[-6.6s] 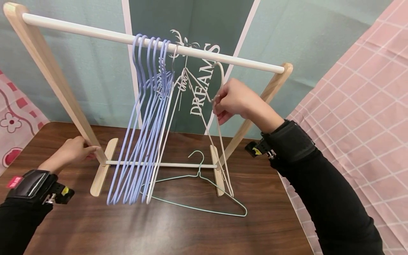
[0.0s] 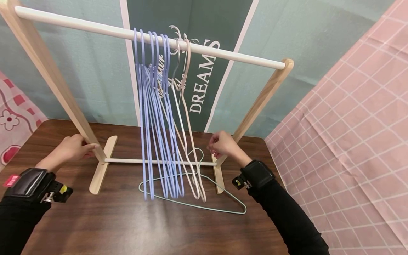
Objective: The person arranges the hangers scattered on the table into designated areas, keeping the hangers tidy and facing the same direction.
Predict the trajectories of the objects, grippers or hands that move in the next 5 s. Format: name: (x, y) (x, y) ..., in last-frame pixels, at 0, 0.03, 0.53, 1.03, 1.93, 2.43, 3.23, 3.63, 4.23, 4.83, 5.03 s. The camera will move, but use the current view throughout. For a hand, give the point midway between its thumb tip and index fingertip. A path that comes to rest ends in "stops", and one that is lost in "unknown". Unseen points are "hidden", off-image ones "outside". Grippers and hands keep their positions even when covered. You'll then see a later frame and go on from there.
mint green wire hanger: (195, 190) (195, 190) (195, 190) (195, 190) (195, 190) (197, 190) (198, 190) (200, 188) (203, 184) (208, 179) (209, 178)
right hand: (213, 149) (213, 149) (212, 161) (207, 172) (204, 179) (207, 179) (208, 179) (209, 179) (211, 176) (214, 176) (215, 174)

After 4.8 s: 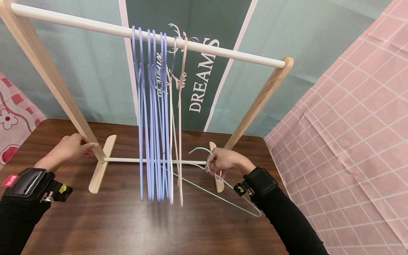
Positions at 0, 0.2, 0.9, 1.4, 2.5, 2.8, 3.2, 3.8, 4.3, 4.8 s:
mint green wire hanger: (207, 178) (209, 177) (210, 156) (211, 145) (213, 134) (215, 137) (216, 131) (216, 116) (212, 108) (209, 98)
right hand: (214, 175) (215, 174) (220, 155) (221, 143) (223, 130) (224, 131) (225, 125) (224, 113) (223, 104) (218, 94)

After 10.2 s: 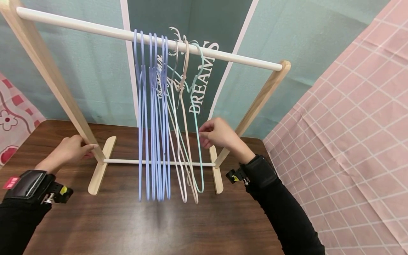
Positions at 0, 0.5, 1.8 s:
right hand: (203, 136) (206, 148) (209, 161)

